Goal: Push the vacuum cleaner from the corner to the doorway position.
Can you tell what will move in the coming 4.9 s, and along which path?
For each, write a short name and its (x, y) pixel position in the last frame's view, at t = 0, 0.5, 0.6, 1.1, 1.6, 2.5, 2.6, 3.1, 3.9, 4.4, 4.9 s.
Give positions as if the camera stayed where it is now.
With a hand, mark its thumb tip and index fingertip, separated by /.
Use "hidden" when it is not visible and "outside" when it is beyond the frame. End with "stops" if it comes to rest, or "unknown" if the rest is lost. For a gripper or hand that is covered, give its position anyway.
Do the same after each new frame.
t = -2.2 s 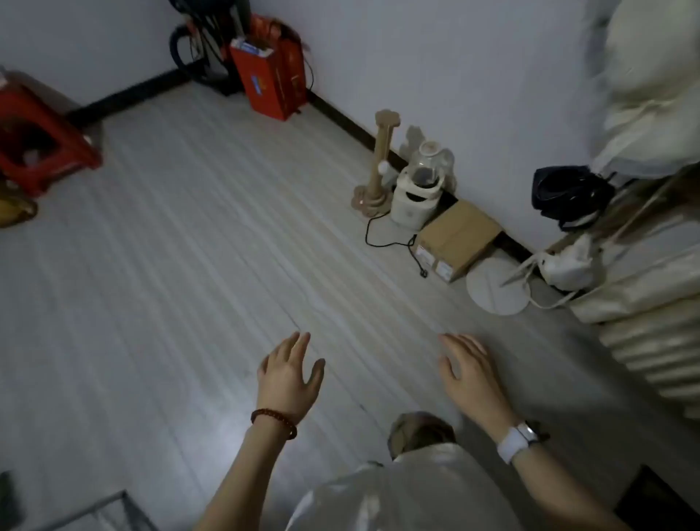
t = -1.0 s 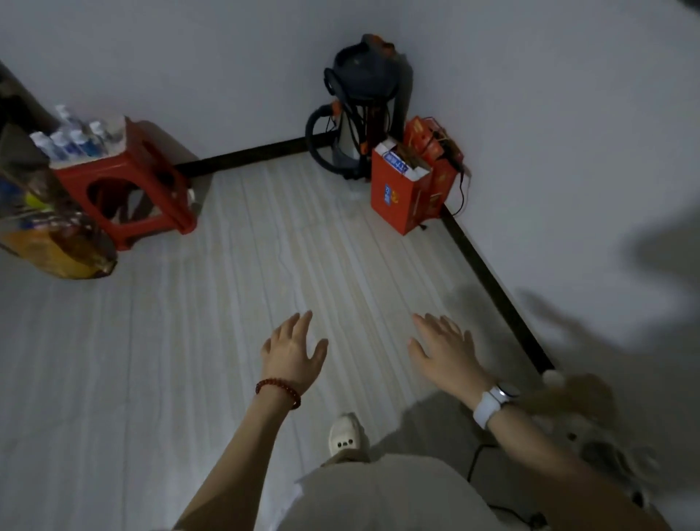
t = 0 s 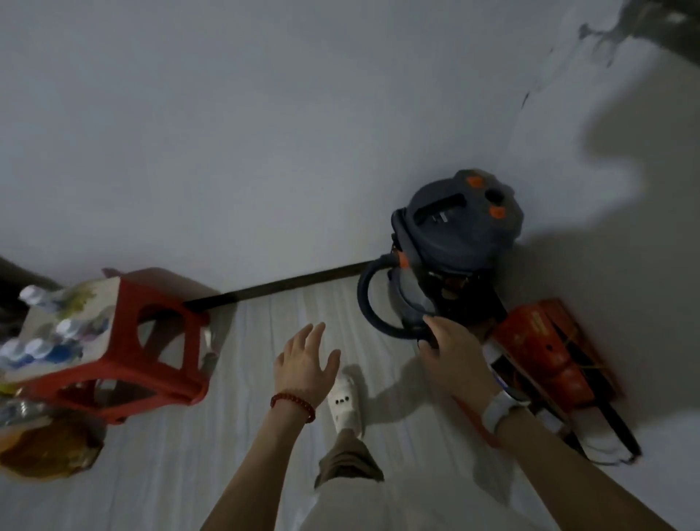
grey canister vacuum cleaner: (451, 243) (451, 243) (451, 243) (451, 251) (416, 272) (337, 416) (327, 444) outside outside outside hidden
left hand: (337, 346)/(320, 318) (377, 166)/(378, 154) (392, 160)/(395, 152) (412, 175)/(417, 171) (408, 201)/(419, 194) (317, 365)/(348, 377) (319, 391)/(350, 416) outside outside unknown
right hand: (420, 340)/(428, 319) (424, 190)/(437, 185) (436, 189)/(451, 188) (441, 198)/(448, 213) (407, 225)/(407, 239) (309, 389)/(299, 406) (301, 415)/(286, 426) outside outside unknown

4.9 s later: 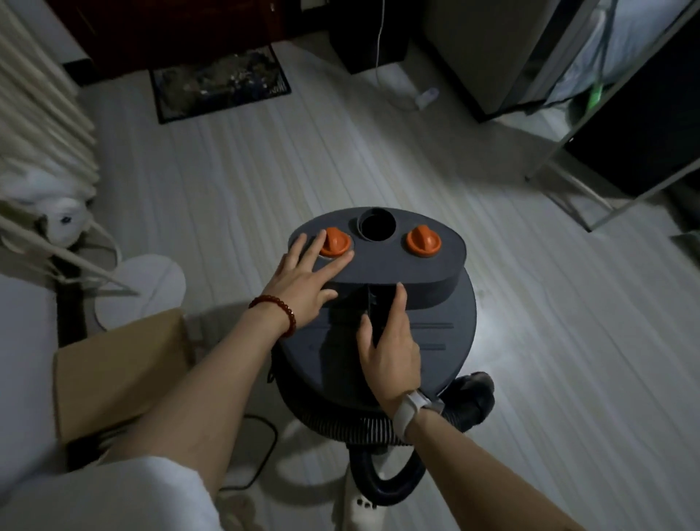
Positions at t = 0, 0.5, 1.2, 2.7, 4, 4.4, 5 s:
grey canister vacuum cleaner: (376, 312) (377, 145) (406, 39) outside outside stops
black power cord with plug: hidden hidden hidden hidden outside (346, 17) outside
left hand: (330, 285)/(347, 241) (347, 97)/(357, 79) outside outside outside (349, 27)/(345, 19) outside
right hand: (362, 314)/(397, 278) (363, 120)/(395, 98) (400, 2)/outside outside outside outside outside

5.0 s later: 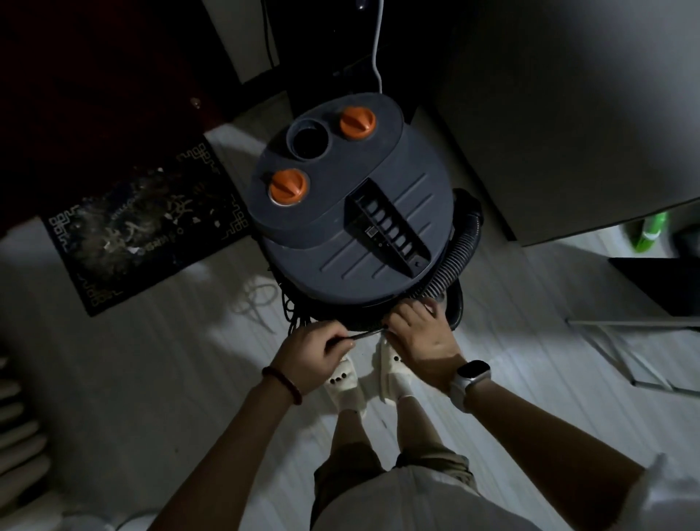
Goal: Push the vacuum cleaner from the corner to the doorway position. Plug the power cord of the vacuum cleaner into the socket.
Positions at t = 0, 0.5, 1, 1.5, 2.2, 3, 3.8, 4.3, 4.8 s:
black power cord with plug: (366, 333) (318, 335) (371, 284) (410, 242) (329, 293) outside (684, 71) (566, 167) (520, 232)
left hand: (354, 340)/(344, 342) (297, 345)/(301, 347) (350, 310)/(352, 312) (371, 275)/(360, 289) (237, 319)/(240, 317) outside (601, 79)/(591, 92) (477, 199)/(466, 192) (432, 295)/(435, 288)
right hand: (386, 327)/(389, 320) (403, 292)/(399, 284) (416, 251)/(411, 242) (474, 210)/(474, 214) (397, 283)/(380, 272) outside outside (597, 185)/(584, 191) (543, 227)/(530, 227)

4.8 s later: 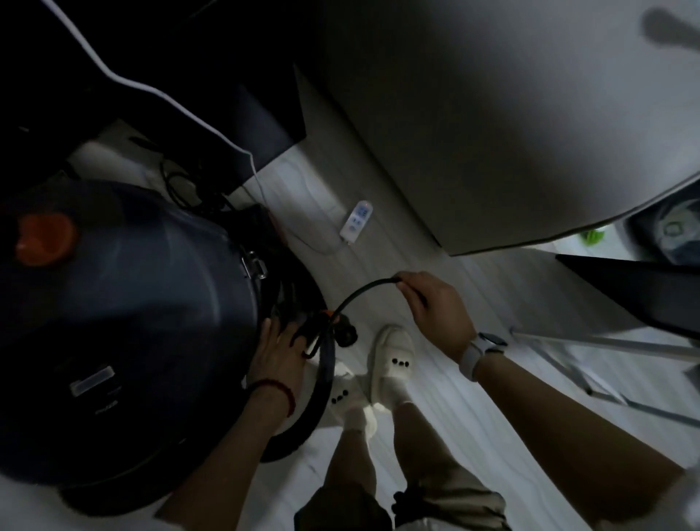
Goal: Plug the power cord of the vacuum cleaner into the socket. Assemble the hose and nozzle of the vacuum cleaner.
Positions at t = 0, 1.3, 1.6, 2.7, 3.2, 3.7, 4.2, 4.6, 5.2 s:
grey canister vacuum cleaner: (126, 328) (126, 328) (126, 328) (126, 328) (126, 328) (126, 328) (126, 328) (126, 328) (78, 346)
black power cord with plug: (370, 287) (330, 135) (339, 160) (334, 180) (335, 176) (331, 175) (310, 169) stops
left hand: (286, 366)/(294, 353) (354, 226)/(344, 209) (345, 232)/(344, 215) (344, 233)/(337, 215) (346, 234)/(335, 218) (344, 234)/(330, 220) (349, 276)/(333, 255) (118, 528)/(100, 469) (48, 450)/(29, 375)
right hand: (399, 280)/(392, 274) (375, 185)/(369, 181) (364, 200)/(362, 198) (356, 215)/(353, 211) (352, 224)/(349, 224) (350, 228)/(350, 215) (395, 262)/(388, 246) (292, 427)/(268, 378) (78, 480)/(127, 379)

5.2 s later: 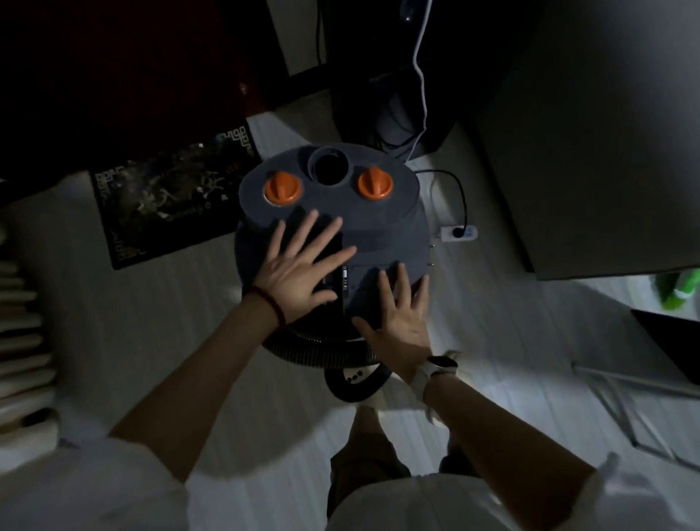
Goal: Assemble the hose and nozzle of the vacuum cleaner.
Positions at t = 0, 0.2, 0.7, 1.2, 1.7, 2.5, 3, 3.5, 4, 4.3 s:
grey canister vacuum cleaner: (334, 241) (331, 242) (320, 244) (322, 247) (358, 259) (438, 202) stops
black vacuum hose with nozzle: (323, 355) (323, 355) (323, 355) (323, 355) (323, 355) (323, 355) (337, 213) (326, 216) (415, 64) (637, 115)
left hand: (336, 291)/(354, 239) (345, 270)/(320, 215) (348, 281)/(303, 221) (353, 280)/(305, 226) (367, 293)/(357, 234) (434, 198)/(421, 158) (361, 246)/(333, 240) (332, 224)/(315, 225) (397, 102)/(374, 100) (558, 150)/(548, 117)
right hand: (350, 315)/(385, 265) (359, 323)/(389, 266) (373, 239)/(386, 170) (357, 191)/(359, 167) (429, 228)/(431, 217) (505, 203)/(518, 189) (468, 254)/(487, 215) (457, 268)/(478, 226) (493, 201)/(499, 169) (610, 161)/(690, 101)

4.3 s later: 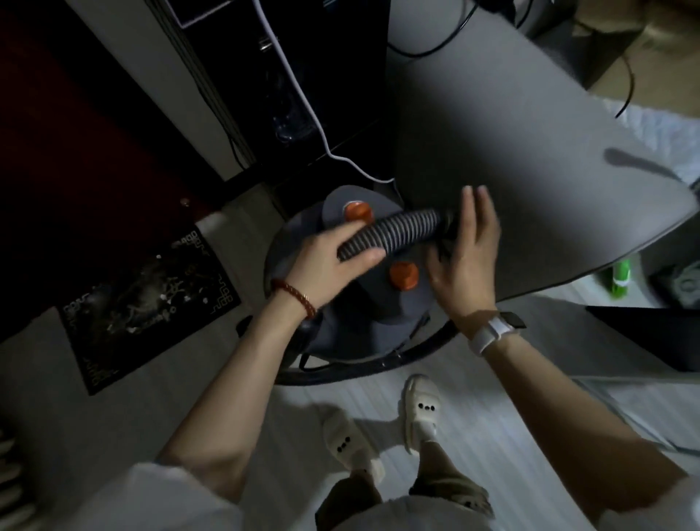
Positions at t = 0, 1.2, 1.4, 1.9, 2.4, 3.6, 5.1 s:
black vacuum hose with nozzle: (394, 232) outside outside outside outside (302, 330) (309, 310)
left hand: (378, 248)/(371, 220) outside outside outside outside (307, 290)/(306, 299) (305, 283)/(304, 285)
right hand: (426, 242)/(462, 190) outside outside outside outside (405, 280)/(399, 266) (353, 214)/(354, 213)

